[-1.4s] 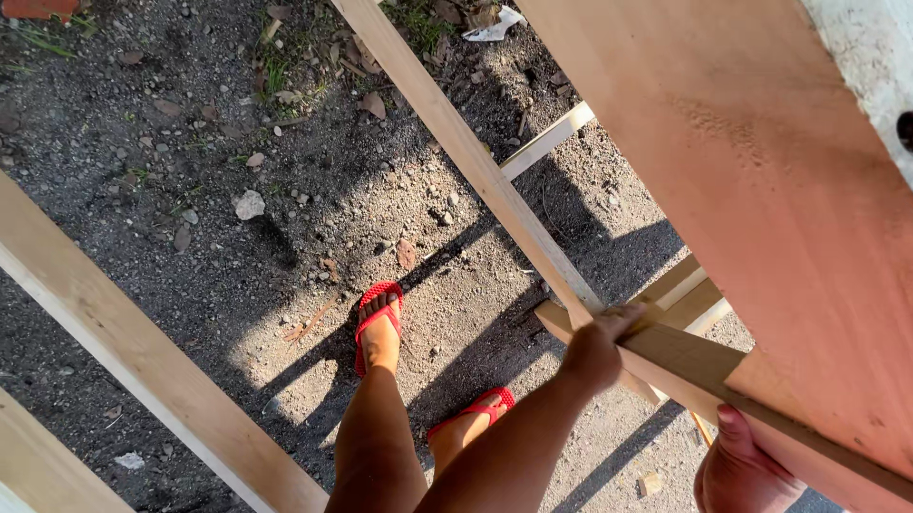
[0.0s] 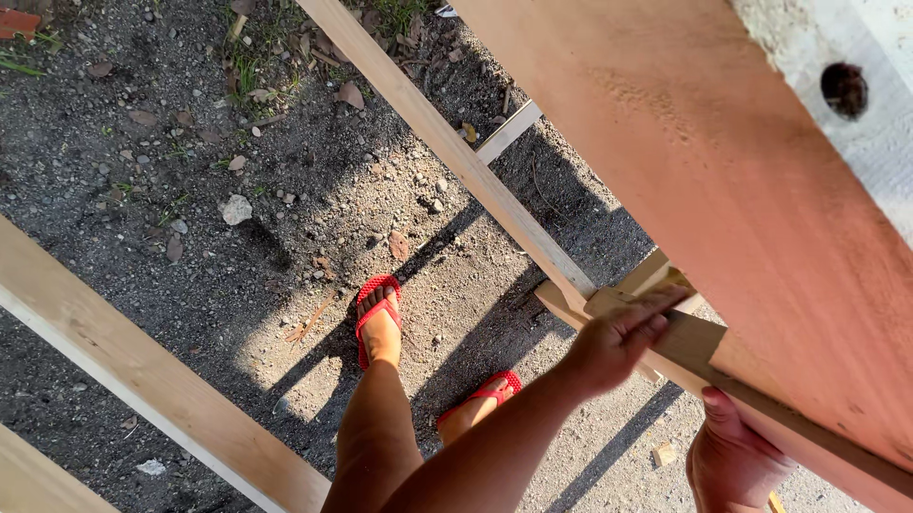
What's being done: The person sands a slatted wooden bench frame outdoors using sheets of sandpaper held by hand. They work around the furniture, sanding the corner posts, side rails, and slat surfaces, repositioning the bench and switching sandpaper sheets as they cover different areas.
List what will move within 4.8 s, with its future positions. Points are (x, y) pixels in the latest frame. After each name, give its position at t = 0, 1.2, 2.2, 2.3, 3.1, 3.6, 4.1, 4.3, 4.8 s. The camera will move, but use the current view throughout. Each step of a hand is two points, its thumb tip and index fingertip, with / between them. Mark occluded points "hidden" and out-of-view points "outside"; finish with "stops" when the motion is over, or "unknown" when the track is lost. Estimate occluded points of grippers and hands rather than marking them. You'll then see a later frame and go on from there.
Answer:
black and tan sandpaper sheet: (671, 288) hidden (635, 420) (622, 384) (631, 399) (581, 381) hidden hidden hidden
left hand: (665, 311)/(685, 280) (706, 275)/(706, 270) (622, 324)/(630, 348) (622, 317)/(631, 338) (624, 317)/(632, 302) (611, 309)/(603, 323) (658, 339)/(647, 332) (640, 331)/(629, 329) (618, 332)/(614, 332)
right hand: (711, 388)/(774, 375) (662, 406)/(697, 397) (651, 396)/(665, 389) (655, 397)/(676, 390) (664, 388)/(682, 365) (640, 394)/(665, 348) (605, 404)/(624, 352) (583, 420)/(585, 364) (620, 393)/(605, 342)

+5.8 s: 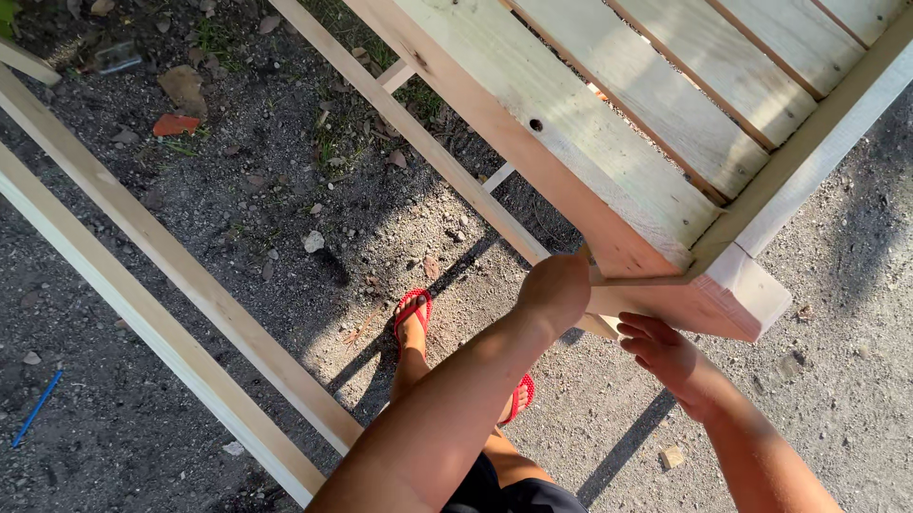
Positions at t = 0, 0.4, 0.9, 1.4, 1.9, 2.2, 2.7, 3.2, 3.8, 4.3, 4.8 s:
black and tan sandpaper sheet: (585, 256) (628, 249) (746, 227) (676, 250) (610, 289) (622, 266) (602, 280) (569, 274) (554, 268) (561, 271) (614, 274)
left hand: (593, 293)/(594, 293) (617, 300)/(619, 293) (724, 178)/(717, 197) (599, 166)/(592, 153) (588, 171)/(587, 154) (591, 169)/(592, 151) (590, 175)/(592, 150) (589, 185)/(604, 142) (593, 188)/(609, 143) (589, 191)/(608, 142) (600, 188)/(612, 143)
right hand: (627, 342)/(619, 318) (604, 337)/(597, 318) (693, 274)/(669, 226) (680, 302)/(677, 249) (630, 317)/(594, 268) (658, 337)/(621, 282) (631, 323)/(589, 272) (579, 302)/(550, 278) (554, 269)/(534, 288) (556, 265)/(542, 282) (634, 257)/(604, 267)

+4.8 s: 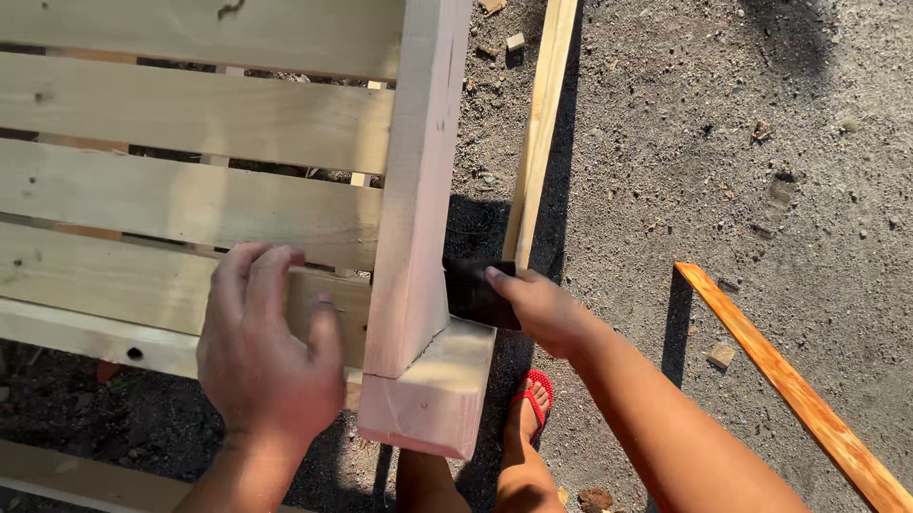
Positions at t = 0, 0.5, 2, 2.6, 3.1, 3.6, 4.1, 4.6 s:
black and tan sandpaper sheet: (481, 292) (483, 274) (483, 221) (504, 245) (355, 164) (126, 284) (132, 284) (322, 306)
left hand: (320, 302)/(294, 253) (330, 279)/(308, 237) (358, 265)/(329, 226) (370, 254)/(345, 220) (358, 262)/(233, 187) (163, 313)/(157, 234) (193, 320)/(223, 256) (427, 368)/(444, 280)
right hand: (484, 266)/(472, 288) (497, 249)/(493, 271) (478, 226)/(474, 242) (487, 211)/(484, 227) (412, 180)/(396, 166) (359, 255)/(350, 201) (457, 275)/(485, 235) (460, 270)/(499, 226)

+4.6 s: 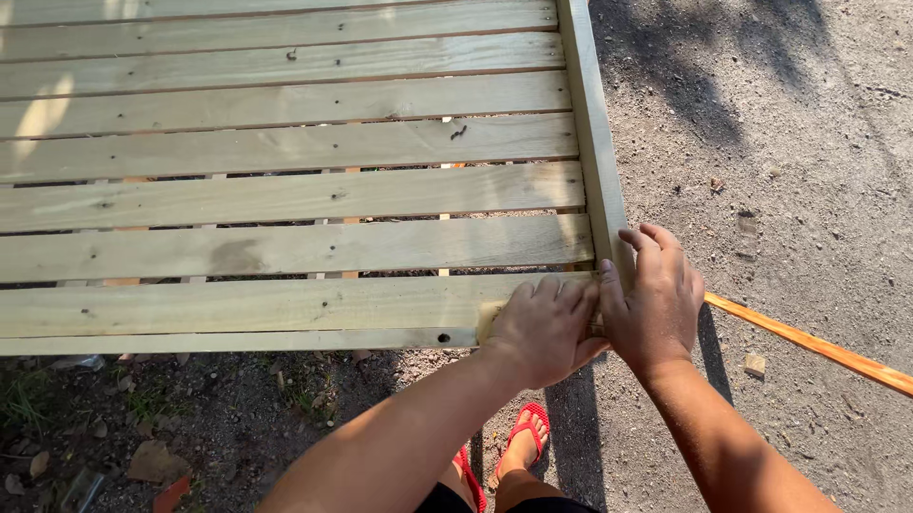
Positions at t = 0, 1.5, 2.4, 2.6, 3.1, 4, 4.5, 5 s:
black and tan sandpaper sheet: (499, 322) (518, 300) (363, 326) (447, 318) (400, 326) (367, 314) (569, 311) (352, 318)
left hand: (598, 344)/(590, 283) (602, 338)/(584, 307) (363, 355)/(391, 299) (446, 349)/(473, 298) (424, 344)/(456, 294) (385, 342)/(419, 295) (586, 332)/(597, 276) (357, 342)/(369, 306)
right hand: (609, 267)/(629, 234) (562, 387)/(607, 365) (495, 374)/(520, 354) (513, 398)/(537, 377) (523, 394)/(548, 373) (520, 387)/(545, 369) (541, 420)/(569, 402) (488, 364)/(514, 346)

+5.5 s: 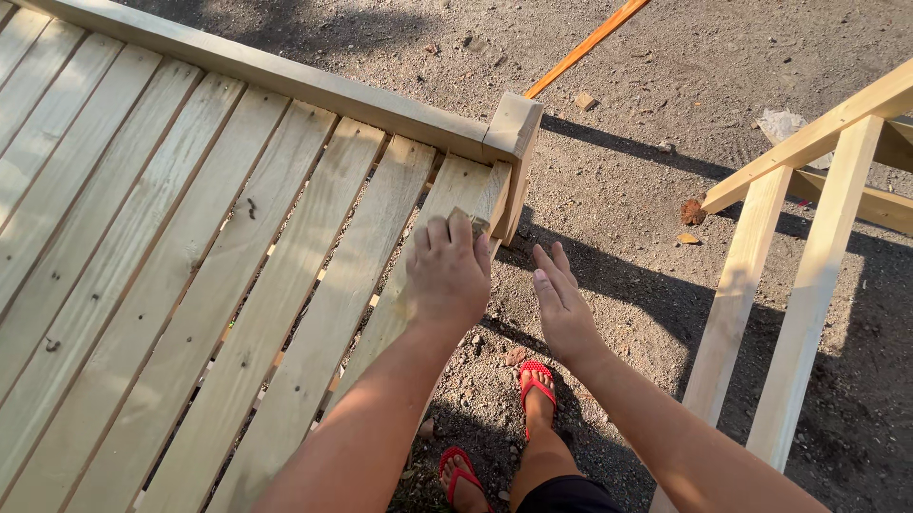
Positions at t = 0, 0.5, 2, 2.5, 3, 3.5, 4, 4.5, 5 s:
black and tan sandpaper sheet: (462, 235) (409, 349) (371, 447) outside (375, 472) (469, 245) (417, 384) outside outside
left hand: (483, 237)/(460, 221) (434, 357)/(414, 347) (401, 441)/(374, 426) outside/(339, 491) (416, 447)/(377, 400) (500, 232)/(473, 190) (428, 405)/(425, 344) outside outside
right hand: (539, 276)/(537, 249) (509, 290)/(506, 266) (510, 280)/(507, 258) (487, 267)/(515, 210) (510, 246)/(524, 187) (541, 235)/(549, 181) (479, 315)/(482, 255) (461, 386)/(460, 325) (494, 326)/(485, 269)

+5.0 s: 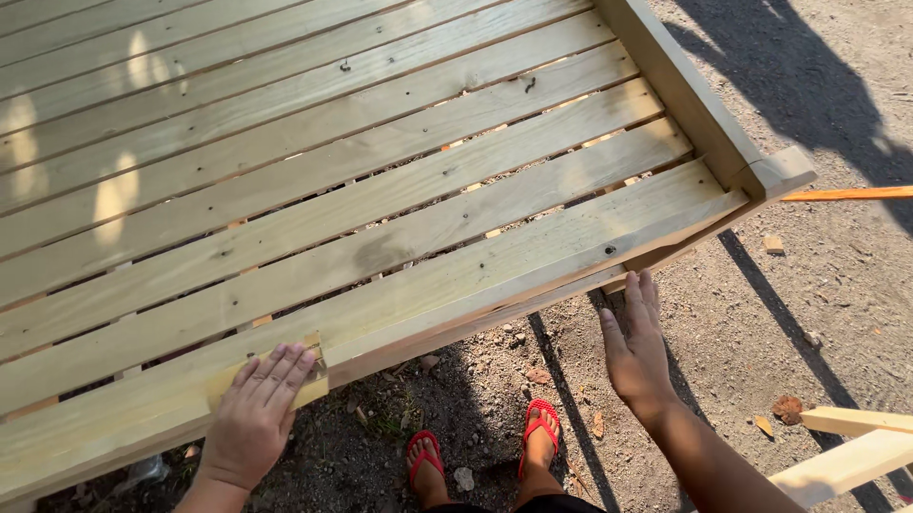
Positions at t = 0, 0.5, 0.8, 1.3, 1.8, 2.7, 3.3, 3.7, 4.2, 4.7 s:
black and tan sandpaper sheet: (271, 378) (415, 325) (597, 260) (624, 254) (618, 223) (581, 295) (680, 240) (670, 237) (698, 223) (631, 242)
left hand: (290, 400)/(300, 350) (449, 349)/(450, 302) (623, 273)/(635, 230) (645, 266)/(663, 228) (594, 190)/(609, 196) (596, 185)/(594, 136) (595, 175)/(593, 125) (590, 173)/(589, 124) stops
right hand: (602, 311)/(630, 268) (607, 291)/(637, 238) (664, 296)/(702, 240) (673, 296)/(706, 241) (581, 302)/(594, 257) (589, 276)/(618, 273) (663, 238)/(630, 233) (655, 236)/(655, 233) (636, 219)/(693, 219) (590, 220)/(667, 216)

